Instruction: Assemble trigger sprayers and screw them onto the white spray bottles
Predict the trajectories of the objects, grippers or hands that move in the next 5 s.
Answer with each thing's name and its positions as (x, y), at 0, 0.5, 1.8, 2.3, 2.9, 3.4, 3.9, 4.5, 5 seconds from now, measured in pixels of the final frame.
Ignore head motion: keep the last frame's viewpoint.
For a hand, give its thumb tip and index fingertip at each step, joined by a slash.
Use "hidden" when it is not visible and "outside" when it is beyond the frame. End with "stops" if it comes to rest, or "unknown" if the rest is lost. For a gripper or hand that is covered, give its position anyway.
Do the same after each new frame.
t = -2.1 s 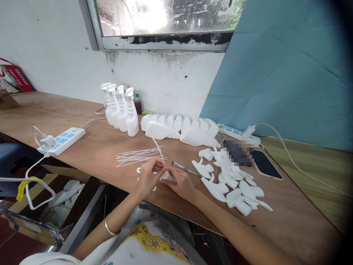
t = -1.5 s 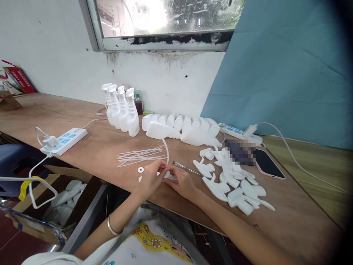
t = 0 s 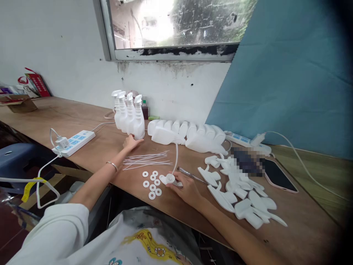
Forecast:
white trigger sprayer head: (170, 180) (171, 180) (171, 179) (170, 180) (171, 180) (171, 179) (174, 174) (186, 167) (186, 167)
thin white dip tube: (177, 157) (176, 157) (175, 156) (175, 156) (176, 156) (174, 156) (182, 150) (168, 141) (166, 142)
white spray bottle: (152, 127) (152, 127) (152, 127) (152, 127) (152, 127) (152, 127) (143, 127) (115, 130) (113, 130)
left hand: (143, 140)/(134, 137) (141, 135)/(134, 134) (137, 133)/(132, 134) (137, 135)/(125, 133) (141, 135)/(126, 130) (150, 137)/(148, 122) (143, 136)/(142, 121) (89, 127)/(98, 127) (88, 130)/(97, 130)
right hand: (168, 184)/(170, 175) (169, 185)/(170, 175) (169, 184)/(170, 175) (169, 184)/(169, 175) (168, 184)/(170, 175) (169, 185)/(171, 176) (172, 178)/(176, 169) (184, 167)/(186, 162) (184, 167)/(186, 161)

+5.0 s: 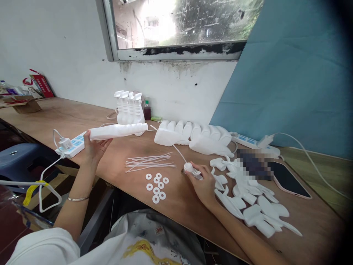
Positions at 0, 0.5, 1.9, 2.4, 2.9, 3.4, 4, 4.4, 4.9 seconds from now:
white trigger sprayer head: (191, 169) (192, 170) (188, 173) (187, 177) (188, 178) (187, 179) (188, 180) (189, 181) (195, 175)
thin white dip tube: (170, 143) (164, 150) (168, 162) hidden hidden hidden hidden hidden hidden
white spray bottle: (116, 131) (120, 133) (127, 144) (147, 154) (148, 157) (150, 153) (151, 151) (152, 153) (147, 156)
left hand: (91, 131)/(99, 131) (94, 131)/(101, 131) (106, 135)/(112, 132) (127, 146)/(132, 141) (138, 150)/(133, 146) (140, 150)/(136, 142) (138, 150)/(135, 140) (135, 150)/(130, 146) (130, 157)/(132, 138)
right hand: (189, 169)/(191, 163) (190, 170)/(191, 162) (187, 173)/(187, 166) (187, 178)/(186, 178) (185, 178)/(185, 175) (184, 178)/(183, 176) (184, 180)/(183, 175) (185, 179)/(186, 175) (185, 177)/(192, 168)

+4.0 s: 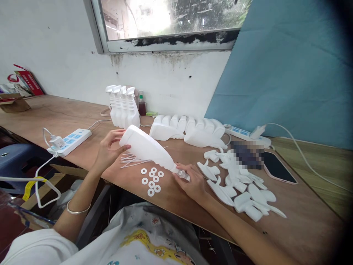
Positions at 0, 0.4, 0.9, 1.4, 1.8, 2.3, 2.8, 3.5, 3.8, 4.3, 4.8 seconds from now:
white trigger sprayer head: (181, 173) (183, 173) (189, 168) (187, 168) (187, 166) (180, 173) (179, 175) (135, 103) (130, 101) (131, 100) (143, 94)
white spray bottle: (145, 146) (145, 148) (142, 152) (141, 155) (142, 156) (145, 152) (133, 161) (133, 133) (133, 130) (134, 126) (144, 119)
left hand: (130, 145)/(127, 135) (126, 145)/(121, 142) (121, 153)/(124, 133) (129, 149)/(129, 137) (128, 158)/(129, 140) (126, 147)/(129, 143) (164, 166)/(175, 161) (139, 122)/(139, 112) (137, 125)/(131, 119) (137, 140)/(129, 124) (143, 133)/(139, 120)
right hand: (177, 173)/(177, 168) (179, 172)/(180, 167) (179, 170)/(186, 161) (175, 173)/(181, 162) (176, 171)/(179, 163) (180, 162)/(173, 167) (179, 168)/(171, 170) (181, 163)/(171, 171) (179, 165)/(170, 172) (176, 168)/(169, 173) (175, 170)/(169, 173)

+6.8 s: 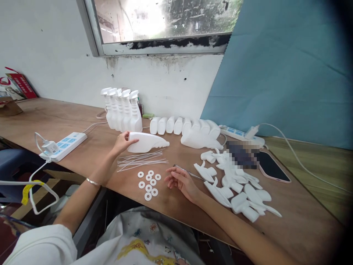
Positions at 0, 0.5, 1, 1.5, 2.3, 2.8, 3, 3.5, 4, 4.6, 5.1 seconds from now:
white spray bottle: (145, 143) (127, 143) (121, 149) stops
white trigger sprayer head: (205, 172) (205, 166) (189, 165) (164, 178) (164, 178) (166, 179) (168, 181) (166, 180) (164, 180) (164, 183) (165, 185)
white ring gasket: (141, 174) (141, 174) (141, 174) (141, 174) (143, 167) (164, 172) (168, 176) (167, 177) hidden hidden hidden
left hand: (138, 140)/(134, 137) (116, 139)/(114, 140) (111, 143)/(107, 143) (140, 176)/(143, 172) (143, 169)/(142, 169) (166, 170)/(163, 171) (173, 175)/(169, 175) (172, 185)/(168, 177) (169, 183)/(165, 182) (168, 185)/(166, 182) (167, 188)/(167, 182)
right hand: (173, 173)/(169, 173) (190, 166)/(196, 161) (186, 164)/(187, 162) (169, 183)/(162, 181) (167, 185)/(164, 172) (165, 185)/(164, 175) (164, 185)/(165, 173) (168, 184)/(168, 177) (166, 186)/(165, 183) (167, 189)/(167, 175) (164, 163)/(161, 161)

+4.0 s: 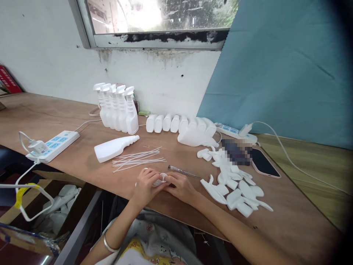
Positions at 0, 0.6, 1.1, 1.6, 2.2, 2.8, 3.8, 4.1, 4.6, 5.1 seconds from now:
white trigger sprayer head: (161, 180) (162, 183) (162, 185) (162, 183) (162, 183) (162, 183) (162, 185) (161, 186) (162, 175) (183, 159)
thin white dip tube: hidden hidden (142, 158) (153, 141) (181, 159) (184, 158) (177, 159) (181, 159) (139, 152) (157, 147)
left hand: (167, 182)/(162, 181) (166, 184)/(163, 182) (164, 188)/(165, 182) (164, 185)/(162, 179) (163, 184)/(162, 179) (164, 184)/(163, 178) (164, 186)/(161, 183) (164, 185)/(162, 183) (152, 173)/(154, 170) (109, 155)/(104, 148)
right hand: (163, 185)/(162, 182) (164, 188)/(164, 174) (161, 161)/(157, 160) (170, 156)/(165, 154) (172, 167)/(169, 172) (170, 170)/(166, 174) (165, 175)/(166, 177) (166, 176)/(166, 179) (161, 175)/(162, 169) (180, 157)/(181, 154)

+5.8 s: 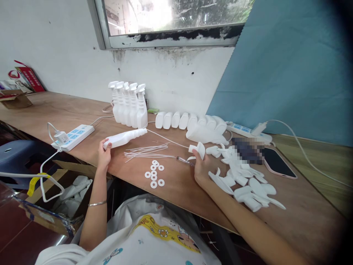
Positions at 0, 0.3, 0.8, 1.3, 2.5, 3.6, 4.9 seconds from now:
white spray bottle: (124, 138) (123, 139) (135, 148) (140, 151) (141, 151) stops
white trigger sprayer head: (197, 151) (196, 151) (182, 157) (180, 163) (182, 163) (180, 167) (179, 168)
thin white dip tube: (167, 140) (167, 142) (168, 152) hidden hidden hidden hidden
left hand: (111, 143)/(109, 140) (111, 143)/(109, 140) (116, 151)/(116, 146) (121, 153)/(121, 147) (122, 154)/(123, 148) (125, 156)/(123, 148) (128, 157)/(115, 142)
right hand: (195, 149)/(194, 151) (193, 150)/(193, 151) (178, 159)/(182, 155) (177, 164)/(178, 159) (175, 166)/(177, 159) (174, 166)/(177, 158) (173, 167)/(175, 161)

